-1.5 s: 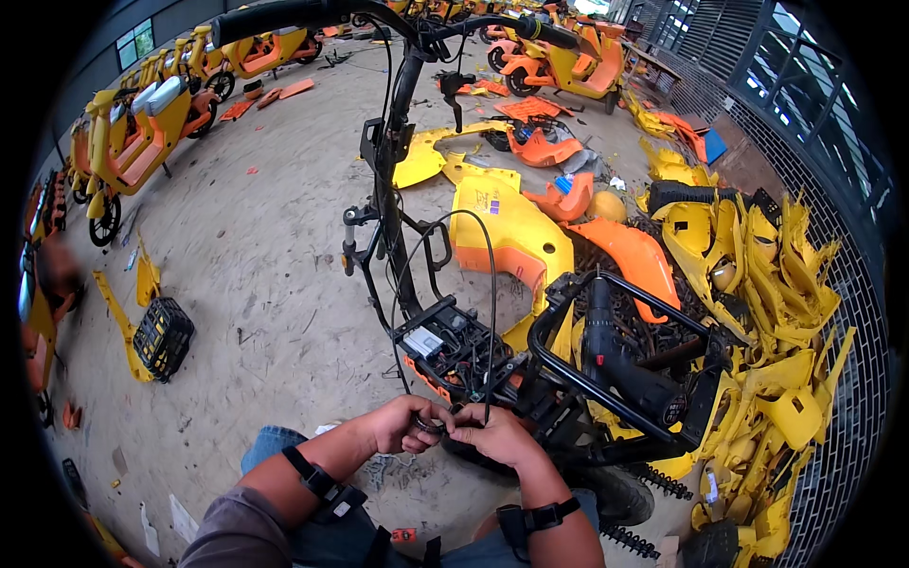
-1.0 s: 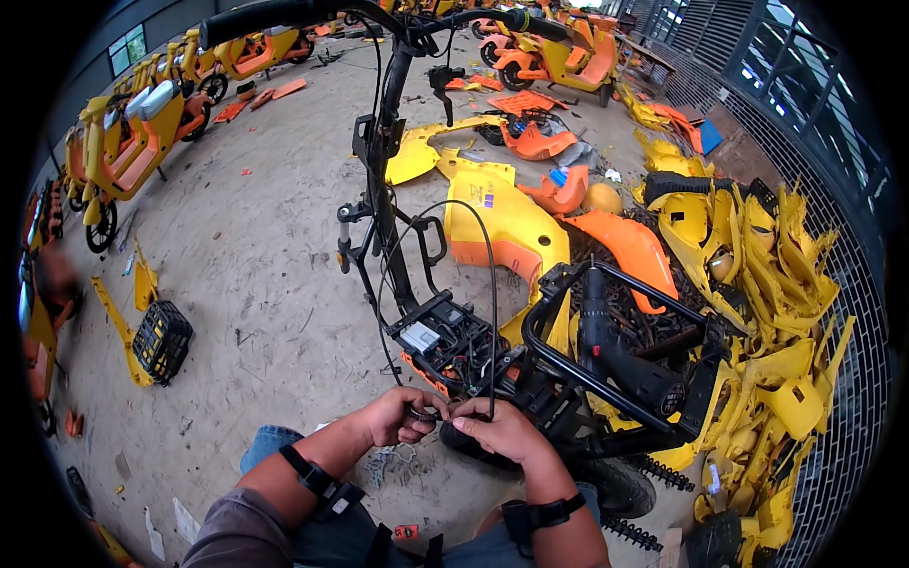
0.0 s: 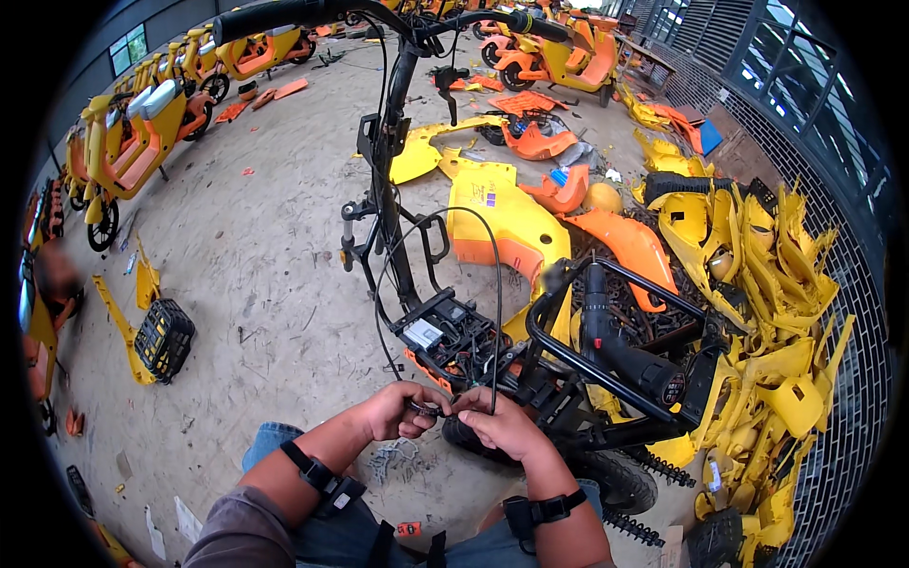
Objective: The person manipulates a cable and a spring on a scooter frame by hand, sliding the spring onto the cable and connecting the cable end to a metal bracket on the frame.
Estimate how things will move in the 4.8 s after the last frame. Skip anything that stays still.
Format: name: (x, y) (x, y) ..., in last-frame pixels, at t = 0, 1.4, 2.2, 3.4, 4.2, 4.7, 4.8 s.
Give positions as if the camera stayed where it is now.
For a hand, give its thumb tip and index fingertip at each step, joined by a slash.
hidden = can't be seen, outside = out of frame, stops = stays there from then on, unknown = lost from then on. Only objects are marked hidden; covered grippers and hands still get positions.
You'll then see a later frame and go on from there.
black brake cable with spring end: (454, 207) (451, 212) (456, 218) (464, 213) (474, 218) (469, 224) (468, 209)

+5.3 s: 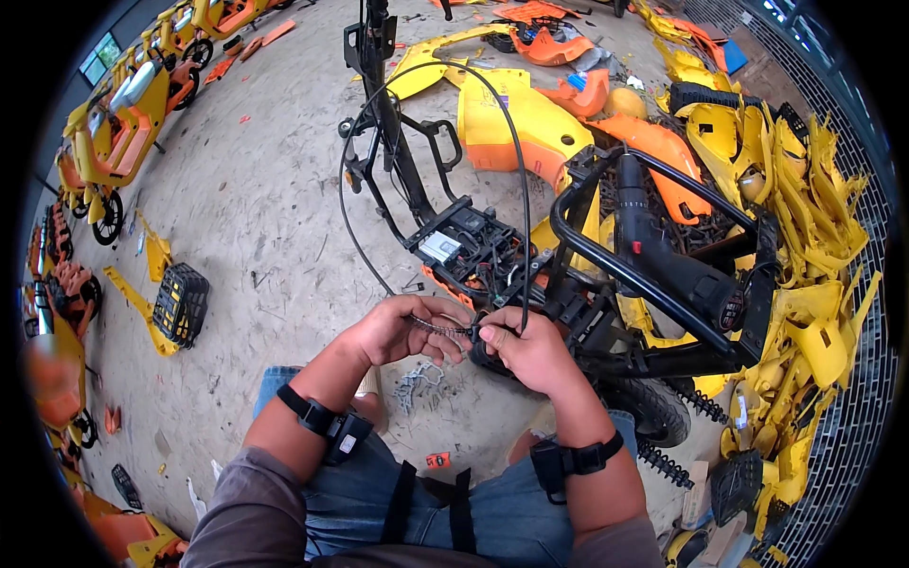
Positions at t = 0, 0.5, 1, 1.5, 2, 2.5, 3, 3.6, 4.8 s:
black brake cable with spring end: (438, 62) (450, 82) (457, 107) (402, 111) (331, 137) (293, 159) (287, 166) (283, 169) (277, 155)
left hand: (427, 315)/(466, 322) (424, 293)/(449, 291) (406, 276)/(413, 281) (428, 316)/(471, 333) (419, 301)/(439, 314) (407, 293)/(425, 304) (396, 293)/(413, 304) (389, 291)/(403, 305) (369, 283)/(380, 292)
right hand: (484, 330)/(482, 329) (482, 332)/(477, 331) (528, 302)/(506, 296) (451, 351)/(435, 380) (422, 393)/(432, 393) (419, 391)/(417, 404) (407, 409)/(422, 418) (397, 437)/(421, 449) (385, 450)/(408, 462)

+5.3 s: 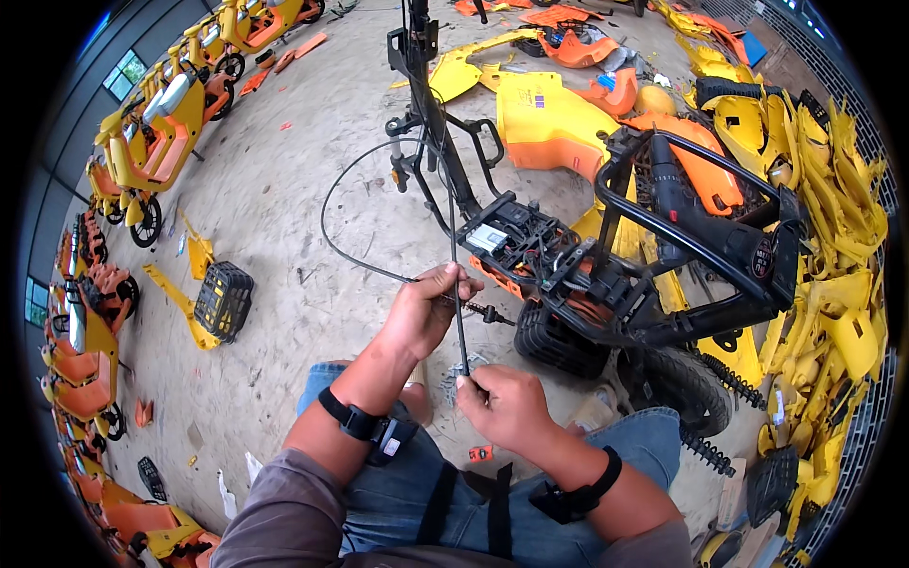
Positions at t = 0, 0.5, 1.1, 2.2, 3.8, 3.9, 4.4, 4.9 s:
black brake cable with spring end: (372, 149) (360, 115) (499, 33) (406, 86) (430, 99) (424, 92) (398, 102) (396, 98)
left hand: (450, 264)/(462, 275) (481, 276)/(490, 278) (413, 240)/(423, 234) (474, 268)/(497, 282) (466, 257)/(472, 285) (464, 256)/(470, 283) (447, 247)/(454, 275) (454, 253)/(460, 282)
right hand: (461, 384)/(475, 396) (484, 351)/(479, 344) (566, 311)/(557, 301) (513, 337)/(516, 325) (588, 381)/(601, 391) (602, 377)/(611, 389) (623, 349)/(628, 371) (629, 335)/(638, 359)

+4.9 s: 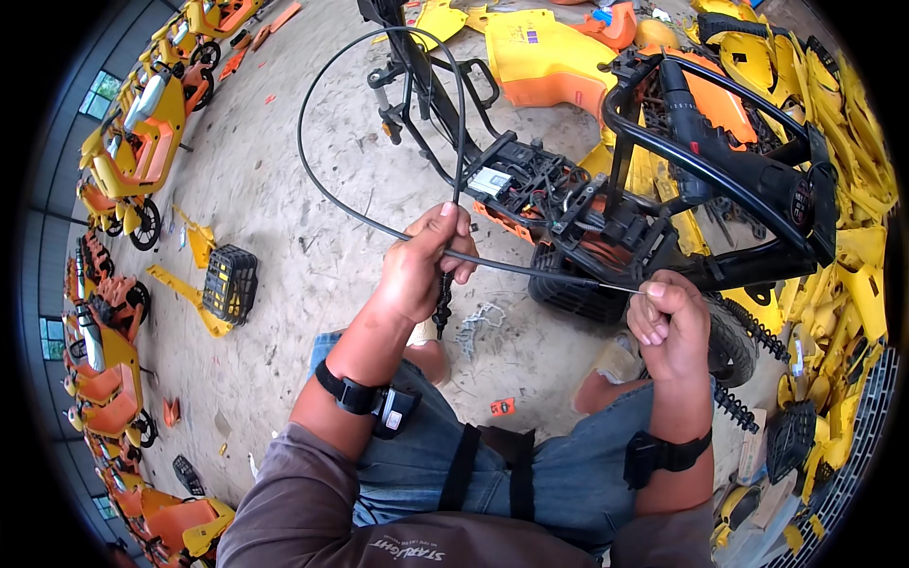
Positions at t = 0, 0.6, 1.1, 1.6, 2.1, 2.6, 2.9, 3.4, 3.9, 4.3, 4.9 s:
black brake cable with spring end: (358, 40) (366, 50) (351, 54) (359, 75) (360, 97) (323, 82) (332, 90) (320, 57) (344, 99) (360, 107) (363, 97)
left hand: (448, 202)/(458, 234) (450, 201)/(463, 231) (428, 197)/(436, 227) (446, 207)/(459, 228) (439, 197)/(479, 202) (363, 187)/(434, 167) (389, 201)/(459, 190) (414, 192)/(434, 206) (414, 193)/(430, 205) (416, 193)/(430, 205) (423, 193)/(435, 206)
right hand: (654, 286)/(664, 312) (652, 275)/(660, 301) (634, 263)/(626, 308) (577, 272)/(561, 276) (566, 263)/(550, 284) (581, 249)/(562, 271) (570, 250)/(552, 269) (537, 256)/(527, 273) (532, 286)/(546, 307) (549, 312)/(566, 326) (544, 319)/(559, 334)

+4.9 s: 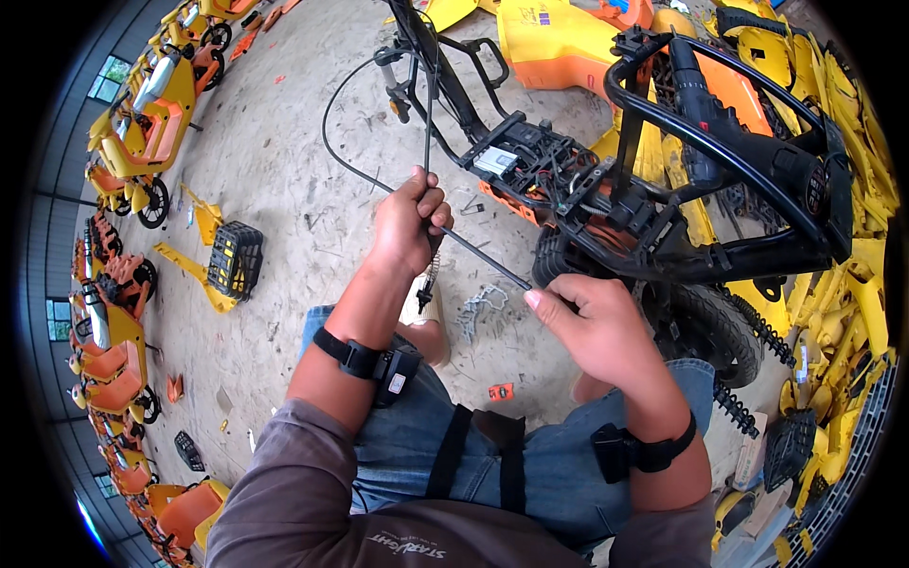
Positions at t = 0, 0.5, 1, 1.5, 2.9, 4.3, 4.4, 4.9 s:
black brake cable with spring end: (355, 71) (372, 76) (400, 80) (399, 89) (303, 137) (308, 132) (308, 131) (360, 115)
left hand: (418, 168)/(431, 182) (429, 174)/(441, 188) (435, 181)/(446, 193) (430, 181)/(440, 192) (414, 187)/(424, 182) (420, 185)/(428, 179) (417, 183)/(426, 176) (446, 184)/(464, 174)
right hand: (534, 299)/(551, 316) (521, 312)/(549, 340) (530, 315)/(550, 338) (532, 335)/(558, 351) (459, 329)/(459, 332) (467, 317)/(476, 324) (464, 320)/(463, 332) (483, 310)/(484, 314)

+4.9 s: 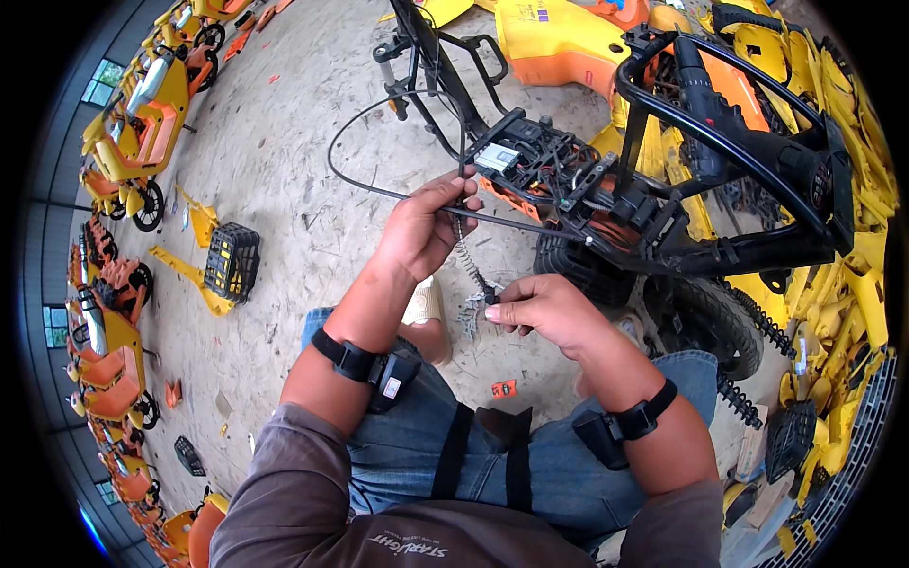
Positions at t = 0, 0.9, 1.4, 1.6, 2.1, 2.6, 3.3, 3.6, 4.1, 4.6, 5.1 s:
black brake cable with spring end: (366, 109) (325, 72) (331, 85) (323, 83) (312, 80) (310, 57) (339, 165) (419, 222) (418, 123) (523, 27) outside
left hand: (455, 180)/(472, 170) (463, 185)/(472, 170) (458, 184)/(469, 168) (458, 183)/(468, 168) (457, 183)/(464, 166) (463, 189)/(471, 169) (437, 168)/(464, 169) (449, 190)/(460, 197) (365, 175)/(380, 170) (463, 186)/(479, 175) (471, 198)/(513, 195)
right hand: (493, 307)/(494, 311) (497, 299)/(504, 310) (488, 307)/(486, 322) (490, 302)/(493, 309) (487, 303)/(483, 314) (485, 305)/(495, 314) (519, 257)/(505, 276) (555, 233)/(546, 251) (532, 284)/(545, 287) (563, 257)/(554, 248) (546, 287)/(535, 282)

